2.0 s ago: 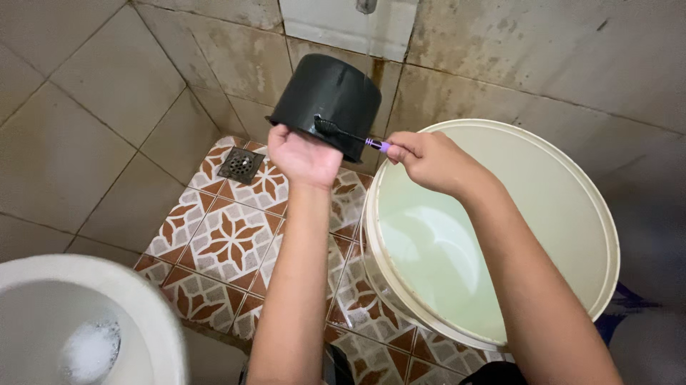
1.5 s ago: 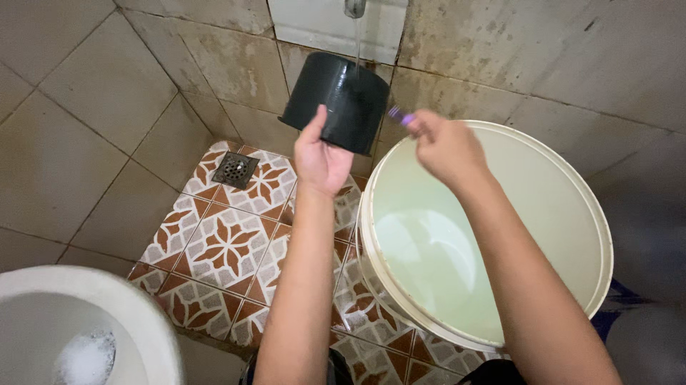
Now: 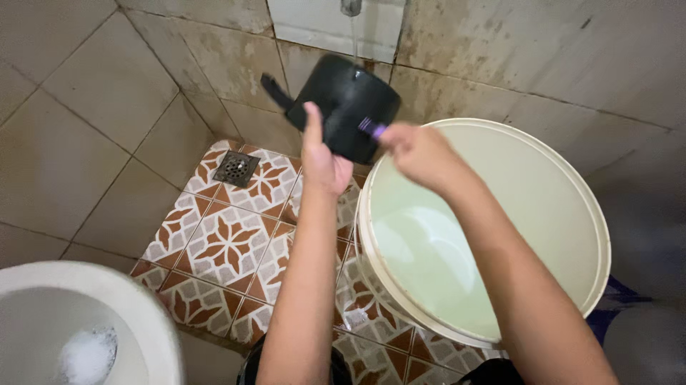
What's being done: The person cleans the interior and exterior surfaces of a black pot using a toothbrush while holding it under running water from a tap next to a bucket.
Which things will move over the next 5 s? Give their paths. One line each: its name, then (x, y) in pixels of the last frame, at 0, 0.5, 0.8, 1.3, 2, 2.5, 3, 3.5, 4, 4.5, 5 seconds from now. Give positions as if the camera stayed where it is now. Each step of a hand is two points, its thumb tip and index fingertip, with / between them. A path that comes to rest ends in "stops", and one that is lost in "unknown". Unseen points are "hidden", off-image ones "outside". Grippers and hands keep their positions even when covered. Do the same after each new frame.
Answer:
black plastic pot with handle: (345, 108) (342, 111) (331, 107) (339, 113) (327, 107) (336, 109) (345, 111) (333, 112) (339, 118) (344, 116) (346, 120)
black and purple toothbrush: (367, 125) (401, 104) (396, 100) (397, 110) (367, 125) (392, 106) (357, 141) (377, 110) (358, 131) (336, 160) (347, 159)
left hand: (306, 106)/(336, 91) (317, 107)/(318, 95) (314, 110)/(306, 93) (288, 110)/(309, 97) (315, 117)/(313, 93) (308, 110)/(321, 96) (295, 103)/(330, 89) (276, 107)/(315, 93) (277, 106)/(329, 91) (258, 120)/(316, 96) (263, 114)/(323, 96)
right hand: (393, 140)/(387, 141) (412, 123)/(409, 125) (407, 118)/(410, 119) (412, 126)/(399, 127) (393, 142)/(383, 137) (412, 138)/(395, 115) (385, 147)/(376, 138) (396, 136)/(392, 131) (376, 148)/(371, 148) (355, 166)/(360, 177) (362, 168)/(370, 183)

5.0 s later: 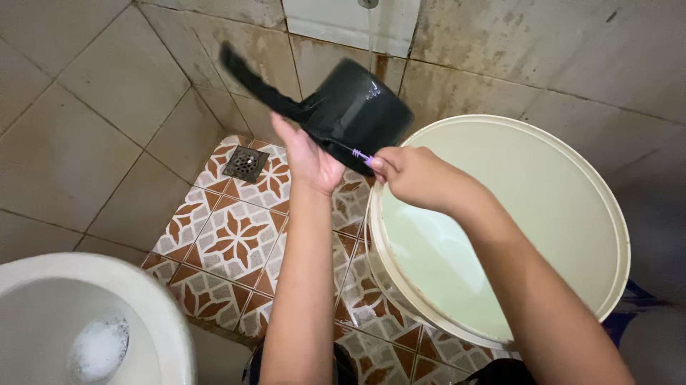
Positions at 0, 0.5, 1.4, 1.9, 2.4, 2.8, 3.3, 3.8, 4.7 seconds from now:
black plastic pot with handle: (356, 113) (338, 144) (322, 193) (322, 195) (323, 171) (331, 164) (339, 155) (350, 146) (341, 138)
black and purple toothbrush: (357, 153) (357, 132) (399, 87) (416, 77) (379, 123) (358, 132) (371, 137) (391, 129) (382, 120)
left hand: (272, 108)/(333, 89) (323, 104)/(326, 99) (328, 151)/(321, 154) (328, 152)/(321, 156) (298, 104)/(302, 140) (291, 98)/(296, 134) (306, 98)/(308, 129) (317, 95)/(322, 121) (288, 94)/(307, 114)
right hand: (372, 162)/(380, 178) (378, 144)/(383, 147) (420, 114)/(417, 110) (427, 99)/(431, 106) (405, 128)/(401, 131) (381, 148)/(377, 138) (383, 143)/(376, 135) (411, 140)/(402, 134) (407, 125)/(399, 119)

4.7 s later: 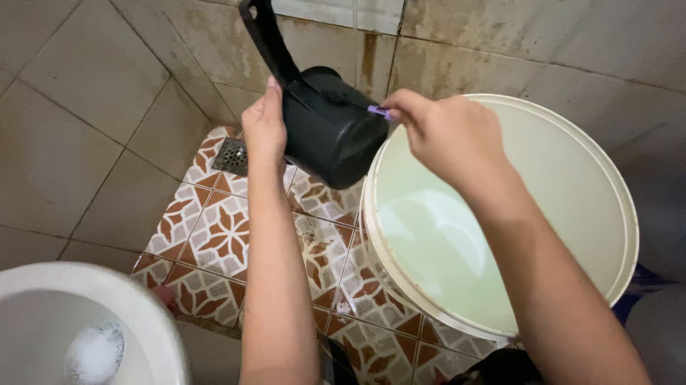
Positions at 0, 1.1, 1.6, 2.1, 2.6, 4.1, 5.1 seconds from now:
black plastic pot with handle: (330, 128) (342, 110) (339, 108) (344, 97) (351, 93) (317, 114) (322, 98)
black and purple toothbrush: (372, 108) (370, 103) (331, 124) (299, 158) (308, 154) (333, 138) (385, 78)
left hand: (271, 82)/(293, 104) (283, 95)/(300, 91) (264, 96)/(284, 96) (272, 103)/(291, 99) (292, 112)/(294, 105) (285, 105)/(295, 122) (295, 122)/(293, 90)
right hand: (399, 114)/(390, 107) (388, 116)/(377, 100) (359, 139)/(335, 109) (317, 172)/(292, 141) (324, 170)/(301, 144) (371, 154)/(333, 120) (399, 99)/(383, 64)

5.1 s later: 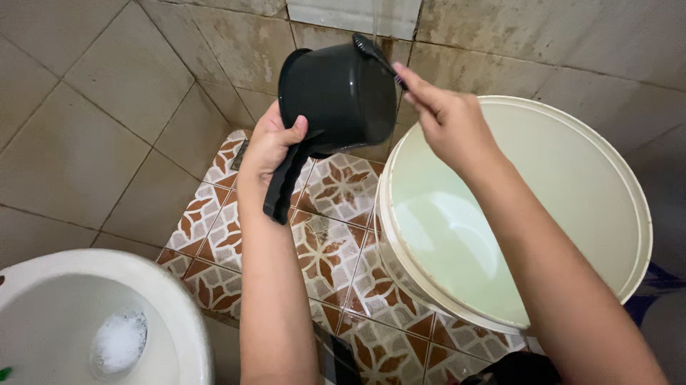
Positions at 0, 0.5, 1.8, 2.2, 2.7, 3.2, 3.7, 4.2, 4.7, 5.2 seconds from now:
black plastic pot with handle: (337, 98) (334, 95) (365, 87) (353, 96) (346, 93) (347, 91) (267, 57) (333, 83) (354, 95) (351, 97)
black and purple toothbrush: (398, 78) (381, 108) (371, 123) (379, 100) (356, 112) (346, 112) (348, 105) (397, 74) (415, 77) (372, 122)
left hand: (311, 121)/(309, 91) (300, 114)/(305, 95) (334, 130)/(340, 104) (344, 140)/(337, 109) (328, 99)/(324, 82) (332, 120)/(317, 80) (278, 87)/(253, 62) (296, 94)/(328, 70) (296, 101)/(337, 76) (308, 93)/(343, 76)
right hand: (411, 99)/(396, 65) (399, 123)/(383, 101) (409, 135)/(369, 107) (400, 119)/(378, 88) (388, 142)/(356, 101) (382, 149)/(350, 100) (373, 141)/(350, 97) (421, 107)/(394, 72) (436, 102)/(415, 72) (412, 135)/(377, 112)

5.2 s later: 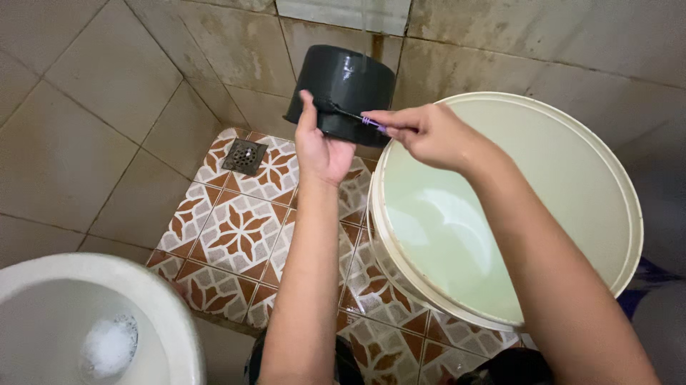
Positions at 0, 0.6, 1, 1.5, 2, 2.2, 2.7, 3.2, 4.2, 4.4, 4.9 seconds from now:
black plastic pot with handle: (343, 94) (344, 94) (338, 96) (335, 93) (330, 101) (330, 100) (337, 106) (334, 107) (343, 108) (344, 103) (345, 101)
black and purple toothbrush: (364, 120) (385, 98) (376, 114) (367, 110) (383, 94) (352, 122) (373, 101) (385, 100) (356, 126) (365, 109) (384, 99)
left hand: (298, 90)/(334, 73) (311, 92)/(328, 80) (296, 91)/(327, 77) (311, 92)/(321, 76) (313, 95)/(305, 83) (291, 91)/(308, 86) (309, 99)/(308, 89) (323, 103)/(307, 85) (293, 96)/(322, 86) (296, 97)/(321, 88) (332, 109)/(316, 83)
right hand: (405, 133)/(369, 109) (403, 111)/(387, 95) (398, 120)/(388, 109) (391, 121)/(383, 114) (406, 114)/(399, 113) (389, 135)/(377, 123) (392, 119)/(390, 118) (400, 117)/(400, 119) (380, 134)/(381, 135) (386, 124)/(385, 122) (406, 113)/(407, 116)

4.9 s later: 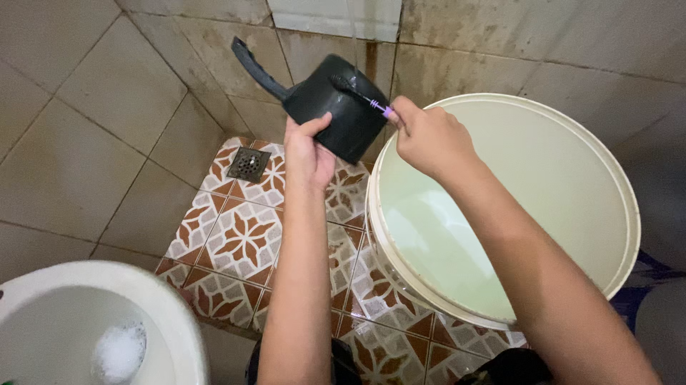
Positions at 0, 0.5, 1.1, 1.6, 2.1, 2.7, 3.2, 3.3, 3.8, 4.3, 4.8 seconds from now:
black plastic pot with handle: (338, 108) (338, 102) (344, 112) (337, 113) (341, 102) (333, 104) (342, 128) (344, 128) (345, 128) (306, 109) (314, 109)
black and purple toothbrush: (373, 104) (371, 108) (371, 103) (365, 113) (341, 115) (347, 109) (350, 118) (352, 114) (358, 120) (353, 118) (367, 96)
left hand: (325, 116)/(310, 93) (314, 105)/(320, 98) (302, 104)/(318, 98) (300, 104)/(319, 102) (312, 105)/(324, 106) (298, 107)/(313, 106) (297, 107)/(300, 137) (300, 106)/(303, 136) (305, 108)/(309, 134) (249, 106)/(266, 136) (240, 115)/(268, 106)
right hand: (394, 117)/(396, 120) (386, 125)/(388, 125) (383, 119)/(389, 126) (374, 126)/(380, 136) (361, 129)/(362, 149) (363, 123)/(369, 145) (371, 127)/(383, 139) (370, 122)/(383, 134) (377, 127)/(389, 144) (375, 123)/(395, 150) (384, 108)/(387, 121)

